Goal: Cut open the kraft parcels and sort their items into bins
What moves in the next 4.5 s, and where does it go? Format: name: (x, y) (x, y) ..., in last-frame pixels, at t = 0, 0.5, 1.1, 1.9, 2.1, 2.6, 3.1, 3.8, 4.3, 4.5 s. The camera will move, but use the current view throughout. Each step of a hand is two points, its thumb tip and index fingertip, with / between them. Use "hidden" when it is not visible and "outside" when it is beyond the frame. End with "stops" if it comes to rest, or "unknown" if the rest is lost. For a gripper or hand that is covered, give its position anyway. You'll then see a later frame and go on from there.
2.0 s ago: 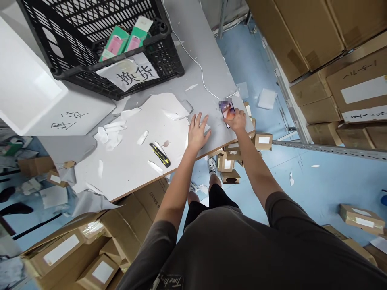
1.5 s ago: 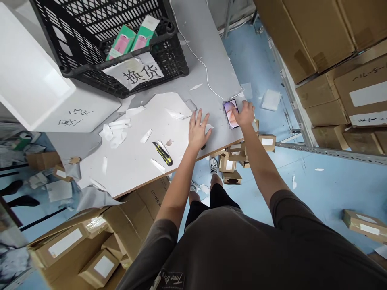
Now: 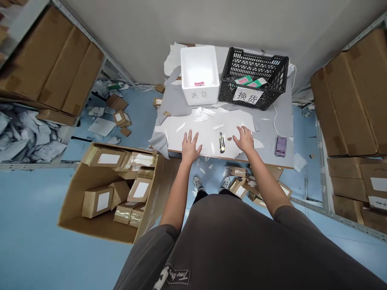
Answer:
taped kraft parcel with white labels: (140, 190) (140, 190) (140, 190) (139, 185) (124, 188) (133, 138) (192, 133) (195, 132) (193, 133) (192, 133)
left hand: (200, 146)/(198, 133) (165, 161)/(158, 151) (124, 226)/(106, 228) (138, 198)/(132, 195) (122, 199)/(115, 196) (129, 157)/(121, 148) (187, 147)/(186, 139) (188, 144)/(190, 134) (186, 122)/(187, 120) (185, 135)/(185, 126)
right hand: (234, 136)/(236, 127) (196, 142)/(195, 132) (126, 185)/(115, 178) (144, 184)/(140, 180) (130, 183)/(125, 179) (148, 143)/(143, 135) (202, 133)/(199, 128) (194, 145)/(193, 138) (197, 124)/(197, 121) (198, 131)/(199, 126)

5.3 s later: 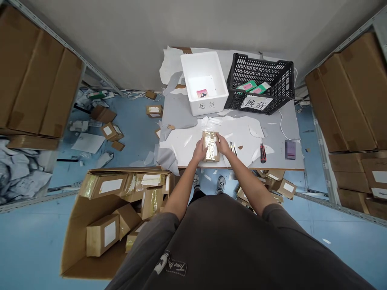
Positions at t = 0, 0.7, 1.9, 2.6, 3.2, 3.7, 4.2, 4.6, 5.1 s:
taped kraft parcel with white labels: (210, 147) (210, 150) (205, 141) (207, 140) (207, 143) (208, 143) (213, 143) (219, 145) (218, 145)
yellow and black utility knife: (233, 149) (233, 149) (233, 149) (232, 149) (210, 140) (212, 142) (224, 155) (224, 160) (227, 162)
left hand: (207, 148)/(203, 137) (204, 144)/(202, 139) (199, 142)/(194, 135) (207, 150)/(198, 132) (213, 150)/(202, 135) (213, 150)/(202, 135) (215, 151)/(208, 136) (217, 153)/(218, 139) (213, 152)/(219, 143)
right hand: (216, 142)/(215, 134) (217, 146)/(213, 138) (211, 143)/(210, 135) (233, 152)/(235, 149) (204, 141)/(205, 132) (210, 150)/(209, 140) (225, 162)/(220, 155) (226, 167)/(222, 158) (229, 167)/(228, 162)

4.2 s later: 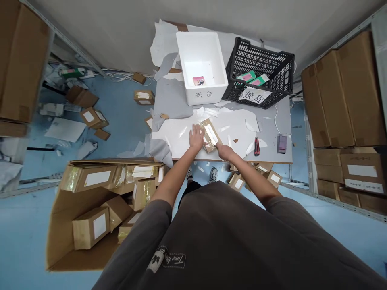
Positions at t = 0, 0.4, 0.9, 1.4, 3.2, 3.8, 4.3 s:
taped kraft parcel with white labels: (209, 135) (215, 138) (214, 138) (207, 140) (194, 137) stops
yellow and black utility knife: (220, 148) (221, 153) (225, 156) (226, 146) (219, 146) (220, 148) (221, 150)
left hand: (212, 144)/(205, 129) (213, 146)/(214, 131) (209, 145)/(215, 136) (207, 152)/(210, 145) (200, 149)/(204, 136) stops
right hand: (221, 156)/(216, 148) (222, 160)/(218, 152) (225, 160)/(223, 155) (218, 146)/(222, 145) (211, 145)/(215, 147) (211, 146)/(215, 149) (214, 146)/(218, 149)

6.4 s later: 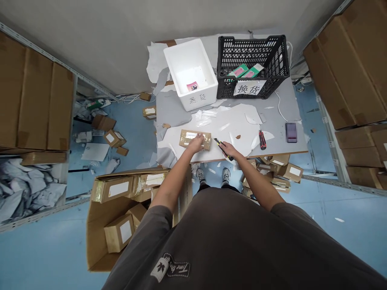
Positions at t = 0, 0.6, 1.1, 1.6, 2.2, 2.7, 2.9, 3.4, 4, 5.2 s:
yellow and black utility knife: (223, 149) (219, 148) (222, 146) (219, 144) (218, 143) (219, 145) (218, 145) (218, 144) (218, 140) hidden
left hand: (203, 150)/(205, 142) (204, 142)/(205, 141) (203, 141)/(206, 134) (203, 143)/(204, 137) (203, 142)/(205, 138) (203, 142)/(204, 138) (203, 142)/(204, 138) (204, 141)/(204, 138) (203, 142)/(204, 138) (191, 140)/(191, 134)
right hand: (217, 144)/(222, 148) (218, 140)/(218, 146) (218, 147)/(220, 147) (216, 146)/(217, 144) (217, 145)/(217, 142) (217, 146)/(217, 143) (218, 147)/(218, 144) (216, 146)/(217, 144) (216, 142)/(215, 140) unknown

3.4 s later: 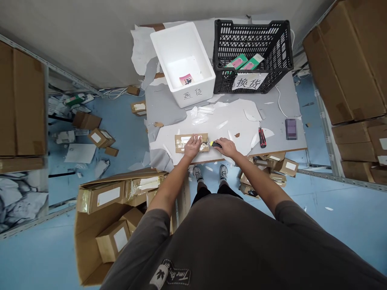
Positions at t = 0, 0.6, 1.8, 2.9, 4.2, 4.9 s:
yellow and black utility knife: (216, 145) (216, 140) hidden (209, 132) (208, 140) (218, 150)
left hand: (202, 142)/(201, 138) (200, 143)/(201, 138) (187, 141)/(186, 134) (195, 152)/(196, 142) (198, 150)/(196, 135) (197, 145)/(198, 136)

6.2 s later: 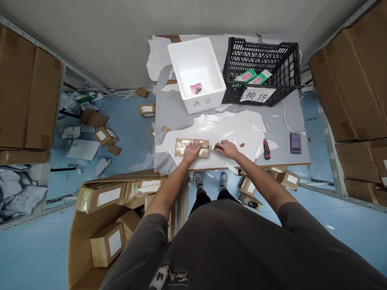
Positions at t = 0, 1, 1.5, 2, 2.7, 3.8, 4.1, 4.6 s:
taped kraft parcel with white labels: (192, 148) (195, 150) (202, 146) (199, 147) (198, 141) (199, 138) (200, 138) (197, 137)
yellow and black utility knife: (218, 147) (214, 147) (218, 149) (212, 150) (200, 136) (204, 142) (213, 152) (219, 147)
left hand: (199, 149)/(203, 143) (193, 162)/(189, 144) (197, 151)/(194, 150) (195, 154)/(193, 153) (203, 154)/(190, 132) (202, 151)/(193, 130) (201, 151)/(192, 130) (202, 146)/(191, 133)
right hand: (214, 149)/(214, 146) (204, 145)/(211, 146) (209, 151)/(214, 150) (203, 148)/(205, 148) (195, 135)/(197, 136) (200, 148)/(202, 143) (208, 156)/(210, 152) (216, 149)/(220, 151)

